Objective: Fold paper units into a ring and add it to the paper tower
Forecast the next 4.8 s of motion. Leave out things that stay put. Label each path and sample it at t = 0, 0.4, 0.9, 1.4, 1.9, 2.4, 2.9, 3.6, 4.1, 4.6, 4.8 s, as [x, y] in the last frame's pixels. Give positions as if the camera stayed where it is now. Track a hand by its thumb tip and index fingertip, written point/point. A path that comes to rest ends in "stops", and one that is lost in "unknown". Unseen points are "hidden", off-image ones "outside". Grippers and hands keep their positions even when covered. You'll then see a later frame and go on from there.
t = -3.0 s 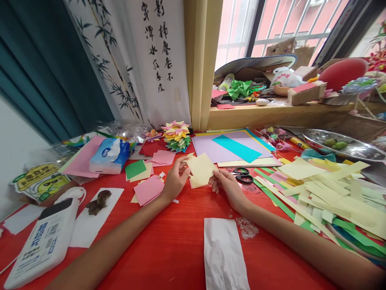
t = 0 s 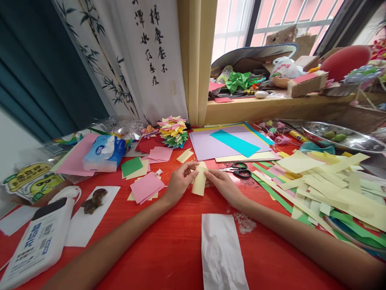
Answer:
pale yellow paper square: [200, 180] [199, 181] [200, 181] [202, 183] [203, 183] [202, 184] [203, 183] [198, 186] [205, 180] [204, 176] [205, 173]
left hand: [198, 171]/[200, 164] [197, 170]/[198, 166] [197, 170]/[198, 167] [198, 170]/[196, 171] [197, 170]/[195, 174] [197, 171]/[196, 168] [199, 174]/[199, 166] [198, 175]/[203, 168] [199, 173]/[200, 168] [194, 170]/[195, 168] [190, 167]/[194, 167]
right hand: [204, 172]/[198, 175] [204, 171]/[199, 175] [204, 172]/[201, 178] [204, 172]/[205, 180] [202, 174]/[203, 181] [203, 175]/[205, 182] [204, 175]/[210, 182] [201, 177]/[204, 186] [209, 168]/[210, 180] [211, 168]/[211, 179] [216, 163]/[219, 176]

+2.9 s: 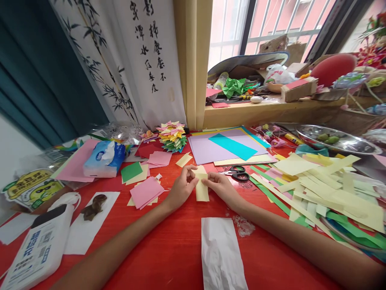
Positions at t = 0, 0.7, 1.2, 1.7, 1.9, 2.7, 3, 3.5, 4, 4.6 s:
pale yellow paper square: [202, 187] [197, 190] [204, 184] [203, 180] [205, 177] [197, 168] [185, 162] stops
left hand: [198, 178]/[198, 170] [197, 179]/[202, 172] [198, 177]/[200, 172] [194, 174]/[195, 172] [190, 171]/[193, 171] [185, 176]/[194, 172] [183, 175]/[186, 163] [181, 167]/[179, 165] [178, 167]/[180, 165] [202, 185]/[200, 171]
right hand: [203, 179]/[209, 186] [200, 181]/[203, 189] [208, 172]/[210, 183] [210, 172]/[210, 183] [215, 167]/[218, 179] [217, 165]/[215, 173] [216, 166]/[212, 173] [213, 168]/[210, 177] stops

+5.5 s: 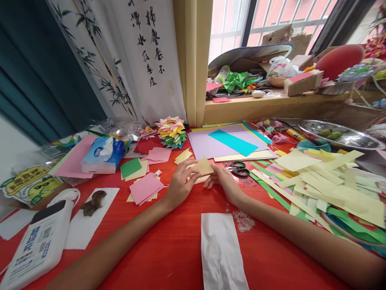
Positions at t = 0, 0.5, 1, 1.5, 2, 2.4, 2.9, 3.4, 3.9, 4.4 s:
pale yellow paper square: [203, 167] [202, 169] [202, 170] [202, 172] [202, 173] [202, 174] [203, 177] [202, 185] stops
left hand: [199, 174]/[202, 176] [197, 172]/[198, 176] [196, 170]/[197, 174] [200, 174]/[198, 168] [200, 176]/[200, 168] [201, 177]/[201, 169] [201, 177]/[201, 169] [198, 175]/[203, 171] [198, 175]/[201, 170] [197, 174]/[200, 169]
right hand: [210, 164]/[203, 172] [210, 172]/[204, 164] [203, 170]/[200, 171] [204, 169]/[202, 171] [205, 169]/[204, 171] [204, 169]/[205, 172] [203, 171]/[204, 175] [201, 176]/[202, 179] [203, 172]/[203, 173] [204, 169]/[204, 176]

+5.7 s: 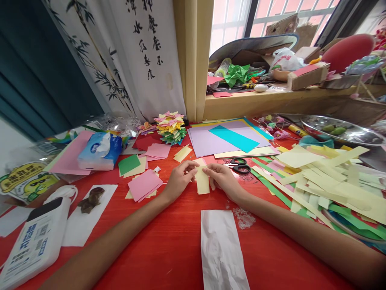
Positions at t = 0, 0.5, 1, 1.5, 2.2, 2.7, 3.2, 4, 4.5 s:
pale yellow paper square: [202, 180] [201, 184] [199, 182] [194, 177] [198, 167] [201, 165] [188, 160] [184, 154] [182, 153]
left hand: [198, 169]/[200, 167] [198, 169]/[198, 175] [194, 166]/[193, 171] [189, 162]/[187, 170] [189, 161]/[192, 160] [192, 165]/[194, 165] [178, 162]/[177, 163] [178, 163]/[181, 159] [180, 164]/[183, 159]
right hand: [204, 168]/[207, 176] [201, 171]/[205, 181] [199, 174]/[205, 184] [200, 173]/[204, 184] [202, 171]/[199, 175] [207, 163]/[206, 171] [208, 163]/[205, 161] [207, 165]/[205, 163] [206, 166]/[203, 164]

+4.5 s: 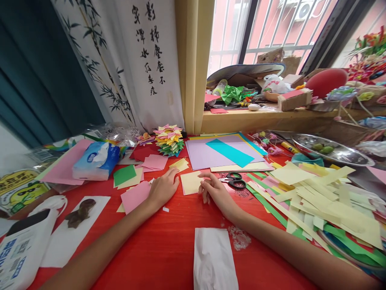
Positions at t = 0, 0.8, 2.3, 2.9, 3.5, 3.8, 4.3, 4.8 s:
pale yellow paper square: [191, 183] [195, 183] [195, 174] [195, 176] [196, 179] stops
left hand: [176, 177]/[179, 171] [191, 192]/[193, 183] [181, 183]/[188, 173] [186, 176]/[188, 181] [192, 181]/[190, 170] [195, 184]/[191, 170] [193, 183]/[191, 174] [192, 184]/[192, 177]
right hand: [202, 181]/[199, 178] [211, 176]/[208, 176] [210, 171]/[200, 176] [207, 175]/[201, 177] [201, 181]/[199, 182] [201, 180]/[199, 182] [200, 180]/[200, 184] [200, 179]/[200, 185]

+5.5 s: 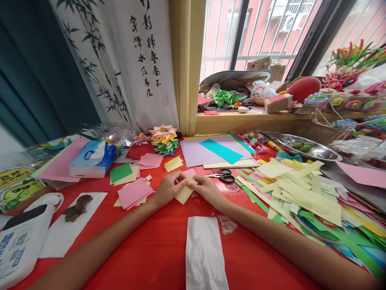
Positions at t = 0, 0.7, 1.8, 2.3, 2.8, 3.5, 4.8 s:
pale yellow paper square: [185, 192] [192, 191] [191, 193] [187, 179] [187, 187] [189, 183] [180, 167]
left hand: [188, 180]/[187, 183] [187, 178]/[186, 182] [186, 177]/[185, 183] [179, 170]/[177, 176] [189, 180]/[187, 184] [185, 177]/[184, 182] unknown
right hand: [188, 182]/[193, 188] [189, 179]/[193, 185] [186, 183]/[189, 189] [195, 172]/[191, 181] [190, 178]/[192, 186] [195, 173]/[195, 182] [197, 170]/[196, 181]

